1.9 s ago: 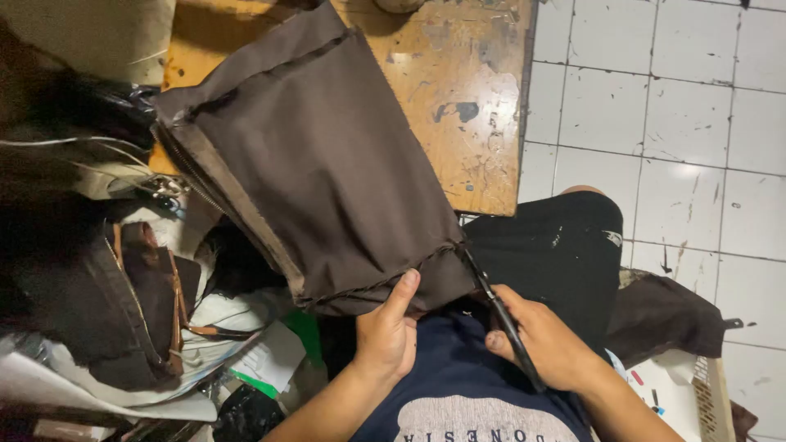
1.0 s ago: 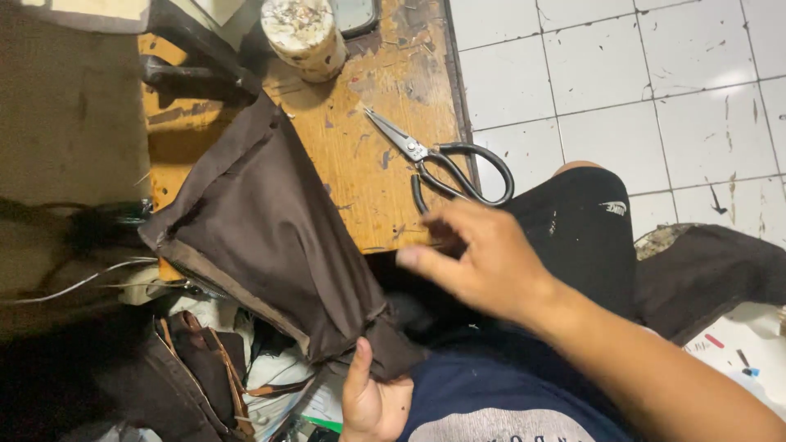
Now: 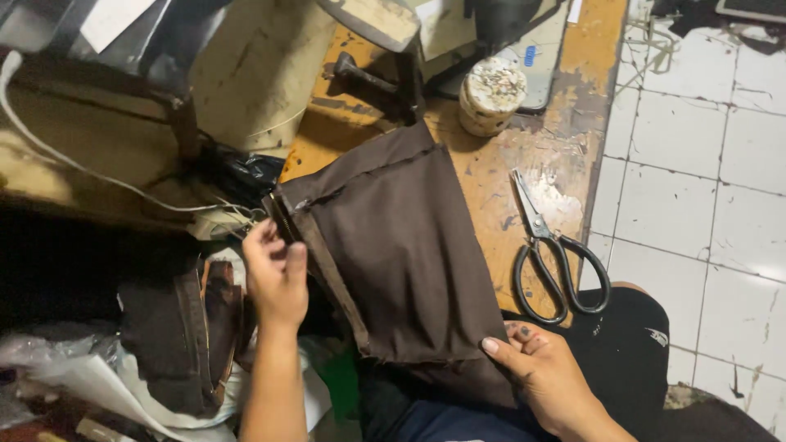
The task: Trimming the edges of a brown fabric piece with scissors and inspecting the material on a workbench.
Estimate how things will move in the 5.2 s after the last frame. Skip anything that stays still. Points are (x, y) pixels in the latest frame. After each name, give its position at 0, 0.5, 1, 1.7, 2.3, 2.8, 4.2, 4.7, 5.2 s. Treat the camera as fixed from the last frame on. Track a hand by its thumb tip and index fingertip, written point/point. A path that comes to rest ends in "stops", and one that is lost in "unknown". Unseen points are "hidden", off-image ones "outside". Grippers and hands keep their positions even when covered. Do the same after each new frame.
brown fabric piece with zipper: (393, 260) (384, 258) (402, 256) (400, 254) (404, 241) (405, 258) (397, 249) stops
black-handled scissors: (544, 239) (544, 239) (544, 239) (544, 239) (544, 239) (547, 238) (548, 411) stops
left hand: (295, 249)/(268, 223) (309, 186)/(272, 152) (362, 151)/(355, 128) (441, 187)/(431, 140) (488, 388)/(505, 361) (498, 389)/(520, 367) (504, 386)/(524, 363) stops
right hand: (485, 342)/(476, 333) (472, 343)/(467, 333) (485, 337)/(472, 332) (492, 370)/(486, 350) (507, 381)/(509, 375) (572, 299)/(594, 274) outside/(550, 437) outside/(532, 416) outside/(532, 417)

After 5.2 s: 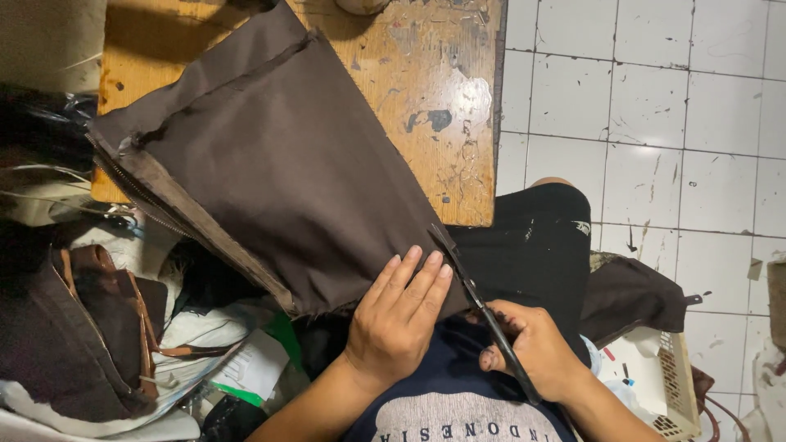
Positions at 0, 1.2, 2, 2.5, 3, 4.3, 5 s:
brown fabric piece with zipper: (273, 172) (271, 168) (272, 164) (271, 162) (279, 160) (286, 165) (288, 168)
black-handled scissors: (481, 307) (471, 288) (466, 280) (464, 278) (454, 265) (441, 240) (437, 227)
right hand: (472, 357)/(469, 321) (466, 332)/(465, 313) (457, 321)/(458, 308) (460, 318)/(454, 299) (443, 307)/(446, 295) (433, 278)/(445, 282) (428, 263)/(458, 274)

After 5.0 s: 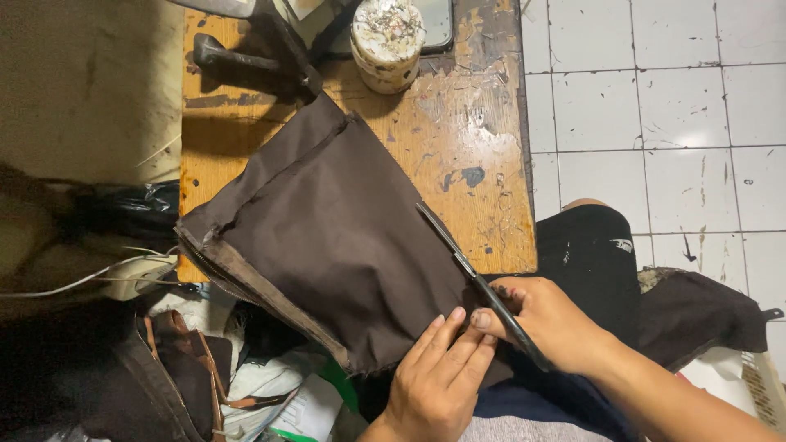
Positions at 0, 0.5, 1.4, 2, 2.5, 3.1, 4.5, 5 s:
black-handled scissors: (475, 277) (476, 276) (461, 260) (453, 247) (448, 243) (442, 234) (423, 209) (418, 202)
left hand: (466, 363)/(493, 340) (463, 363)/(495, 339) (467, 370)/(492, 346) (468, 376)/(491, 350) (467, 371)/(493, 349) (470, 367)/(493, 350) (465, 372)/(489, 354) (458, 379)/(487, 355)
right hand: (471, 315)/(502, 324) (471, 311)/(499, 322) (451, 291)/(483, 306) (443, 277)/(483, 295) (434, 267)/(482, 284) (428, 258)/(482, 273) (404, 232)/(458, 248) (400, 225)/(454, 243)

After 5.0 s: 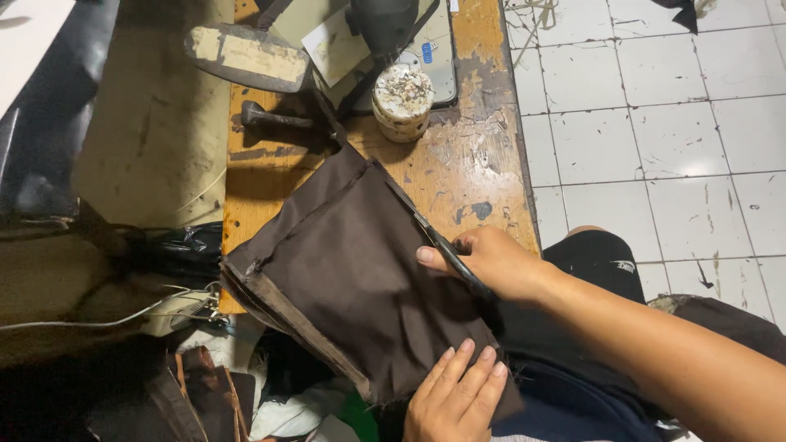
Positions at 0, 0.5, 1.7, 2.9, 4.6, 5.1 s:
brown fabric piece with zipper: (364, 277) (364, 279) (368, 278) (369, 280) (323, 273) (321, 282)
black-handled scissors: (434, 235) (430, 231) (420, 213) (421, 212) (476, 190) (469, 188)
left hand: (479, 394)/(504, 371) (479, 400)/(504, 371) (490, 397)/(506, 370) (490, 401)/(503, 370) (379, 438)/(354, 384) unknown
right hand: (418, 255)/(467, 270) (414, 251)/(466, 264) (399, 231)/(460, 240) (398, 224)/(461, 231) (477, 218)/(509, 207) (477, 216)/(498, 198)

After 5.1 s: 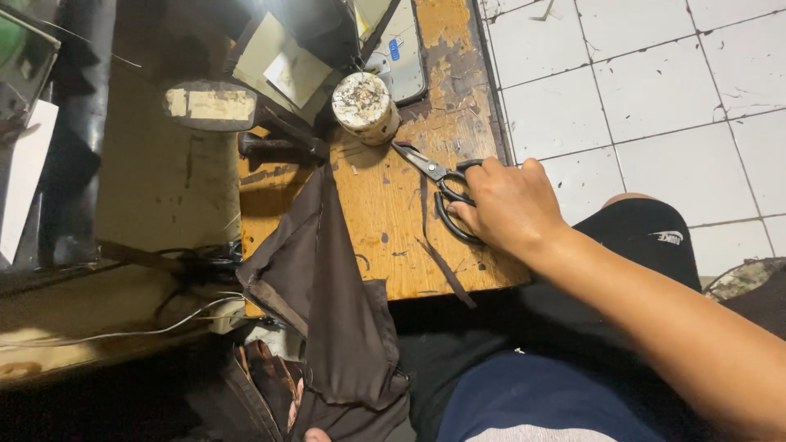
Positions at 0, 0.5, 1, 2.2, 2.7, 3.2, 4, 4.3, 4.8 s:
brown fabric piece with zipper: (324, 284) (321, 293) (348, 295) (329, 304) (326, 305) (323, 302) (328, 297) (334, 296) (334, 301)
black-handled scissors: (446, 180) (447, 180) (447, 182) (371, 213) (371, 219) (373, 217) (394, 205) (427, 197) (394, 192)
right hand: (458, 207)/(478, 186) (454, 208)/(482, 192) (454, 205)/(481, 193) (355, 221)/(396, 228) (358, 228)/(396, 234) (357, 229)/(396, 232) (385, 232)/(427, 219) (421, 225)/(456, 214) (398, 224)/(427, 187)

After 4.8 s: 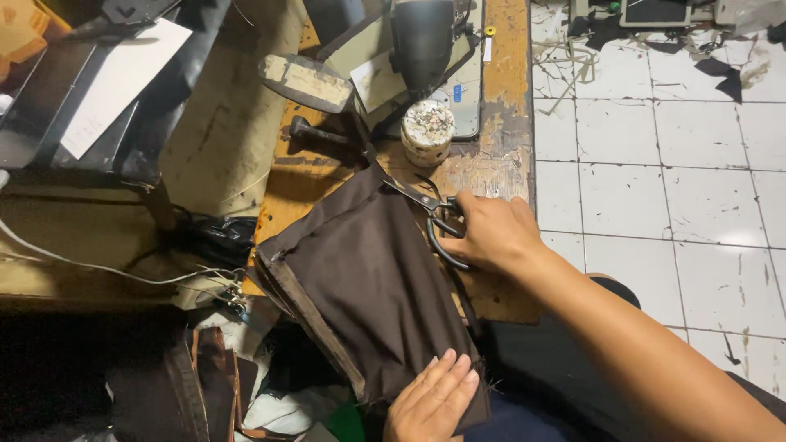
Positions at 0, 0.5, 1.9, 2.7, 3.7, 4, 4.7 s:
brown fabric piece with zipper: (371, 290) (369, 288) (371, 321) (495, 347) outside outside (727, 411)
black-handled scissors: (437, 209) (463, 208) (484, 197) stops
iron cobbler's anvil: (328, 110) (328, 110) (313, 117) (383, 156) stops
left hand: (466, 431)/(475, 378) (451, 393)/(484, 375) (336, 369)/(333, 357) (407, 430)/(406, 422) (431, 297)/(415, 241) (426, 293)/(411, 241) (551, 420)/(546, 392)
right hand: (434, 238)/(466, 214) (466, 241)/(483, 216) (327, 128)/(339, 93) (454, 414)/(437, 388) outside outside (711, 331)/(705, 343)

